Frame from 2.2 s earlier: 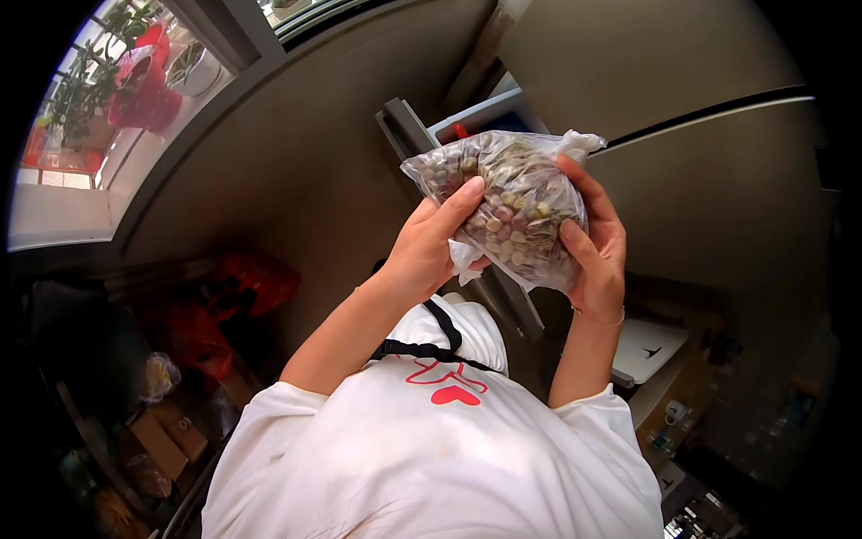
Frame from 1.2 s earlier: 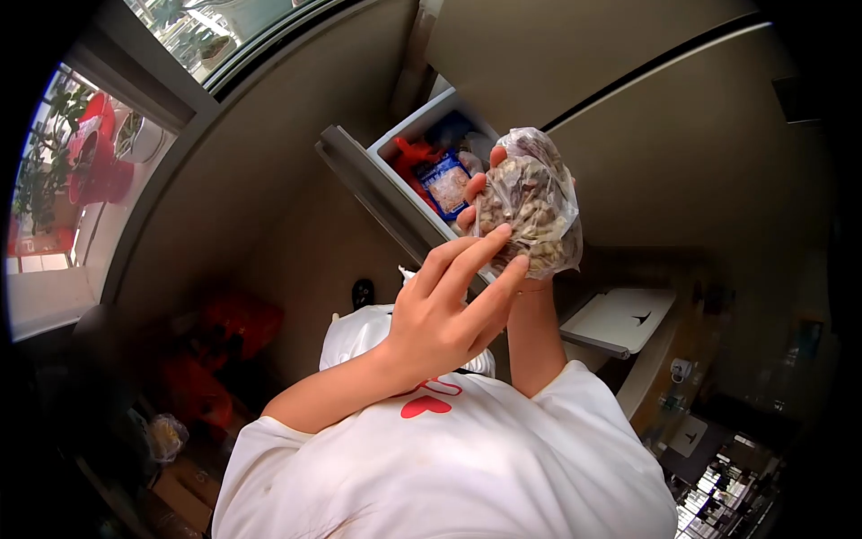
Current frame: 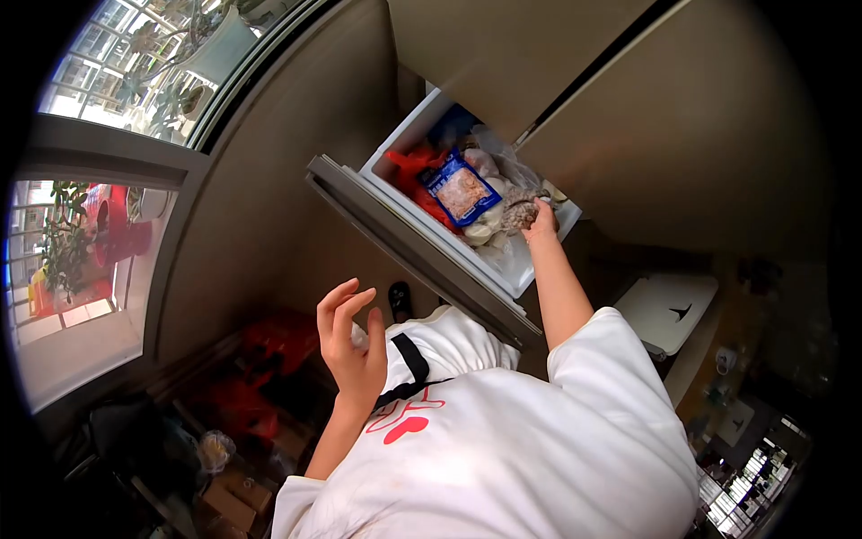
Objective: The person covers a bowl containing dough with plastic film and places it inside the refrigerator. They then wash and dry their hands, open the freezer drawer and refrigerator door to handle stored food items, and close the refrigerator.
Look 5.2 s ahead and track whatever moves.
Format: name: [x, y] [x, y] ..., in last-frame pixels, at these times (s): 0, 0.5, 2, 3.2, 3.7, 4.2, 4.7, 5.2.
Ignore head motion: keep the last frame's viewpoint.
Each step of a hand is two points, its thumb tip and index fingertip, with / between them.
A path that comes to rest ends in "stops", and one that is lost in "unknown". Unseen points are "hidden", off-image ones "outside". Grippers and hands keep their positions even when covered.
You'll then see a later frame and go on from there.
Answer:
clear plastic bag of beans: [521, 212] [523, 184] hidden hidden hidden hidden hidden hidden
freezer drawer: [444, 222] [443, 220] [508, 164] stops
right refrigerator door: [694, 148] [694, 148] [710, 133] [796, 378] [806, 329] stops
left refrigerator door: [512, 54] [512, 54] [512, 54] outside outside hidden outside hidden
crumpled white tissue: hidden [376, 301] [384, 313] [493, 136] [440, 160] [336, 151] [300, 147] [373, 175]
left hand: [375, 312]/[373, 297] [374, 316]/[386, 284] [382, 308]/[389, 296] [504, 122]/[503, 123] [444, 148]/[442, 148] [321, 123]/[335, 136] [293, 124]/[297, 125] [372, 156]/[377, 155]
right hand: [533, 198]/[531, 197] [429, 281]/[454, 241] [544, 169]/[540, 162] [599, 368]/[596, 355] [553, 338]/[547, 328] [535, 248]/[527, 247] [543, 232]/[544, 233] [521, 205]/[525, 202]

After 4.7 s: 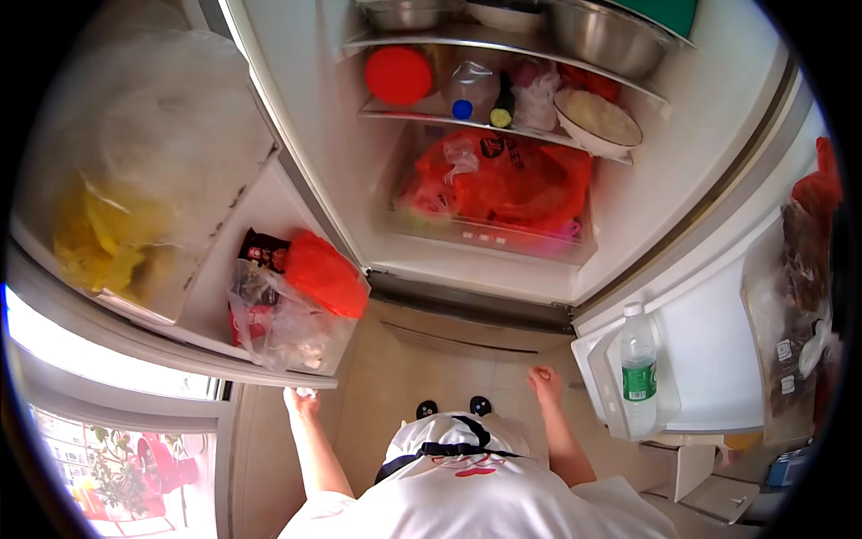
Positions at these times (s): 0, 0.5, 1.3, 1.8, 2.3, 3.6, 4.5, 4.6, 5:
left refrigerator door: [168, 229] [162, 200] [162, 200] [162, 200] [162, 200] [172, 175] [173, 180] [173, 184] [180, 178]
crumpled white tissue: [306, 392] [376, 399] [436, 389] [397, 387] [327, 398] [329, 386] [329, 391] [325, 399] [259, 405]
left hand: [292, 375]/[295, 375] [368, 384]/[372, 383] [456, 389]/[454, 383] [407, 384]/[405, 383] [346, 391]/[341, 394] [325, 374]/[314, 361] [323, 378]/[322, 370] [320, 383]/[323, 380] [269, 390]/[250, 382]
right hand: [532, 370]/[534, 369] [500, 372]/[502, 367] [469, 387]/[464, 383] [432, 389]/[422, 376] [466, 324]/[457, 317] [609, 142]/[618, 149] [598, 137]/[613, 153] [594, 143]/[610, 155] [599, 180]/[615, 179]

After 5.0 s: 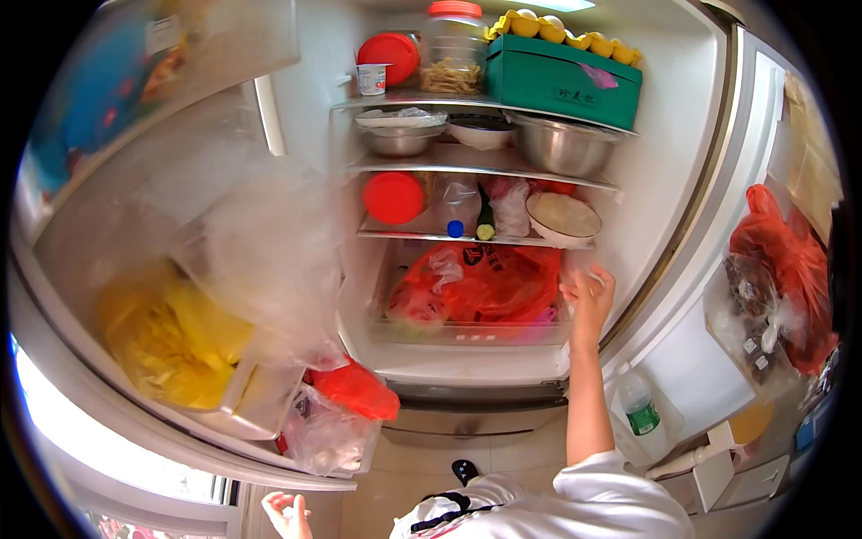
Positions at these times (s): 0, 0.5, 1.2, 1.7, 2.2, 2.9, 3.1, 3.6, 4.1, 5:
right refrigerator door: [734, 303] [734, 303] [734, 303] [734, 303] [734, 303] [734, 303] [734, 303] [734, 303] [734, 303] [722, 360]
left refrigerator door: [189, 283] [205, 260] [174, 279] [168, 280] [166, 278] [164, 281] [170, 281] [201, 301] [274, 307] [398, 263]
crumpled white tissue: [292, 512] [307, 495] [315, 500] hidden hidden hidden hidden hidden [389, 504] [462, 529]
left hand: [301, 497]/[278, 490] [334, 500]/[268, 469] [334, 487]/[276, 479] [322, 479]/[279, 478] [307, 474]/[270, 472] [301, 478]/[293, 471] [304, 481]/[281, 474] [327, 483]/[282, 468] [407, 498]/[341, 488] [480, 521]/[462, 504]
right hand: [580, 273]/[591, 267] [593, 322]/[590, 315] [423, 104]/[417, 121] [428, 116]/[419, 119] [433, 123]/[423, 131] [424, 110]/[414, 124] [435, 150]/[423, 154] [539, 388]/[523, 377] [682, 447]/[685, 431] [734, 430]/[732, 415]

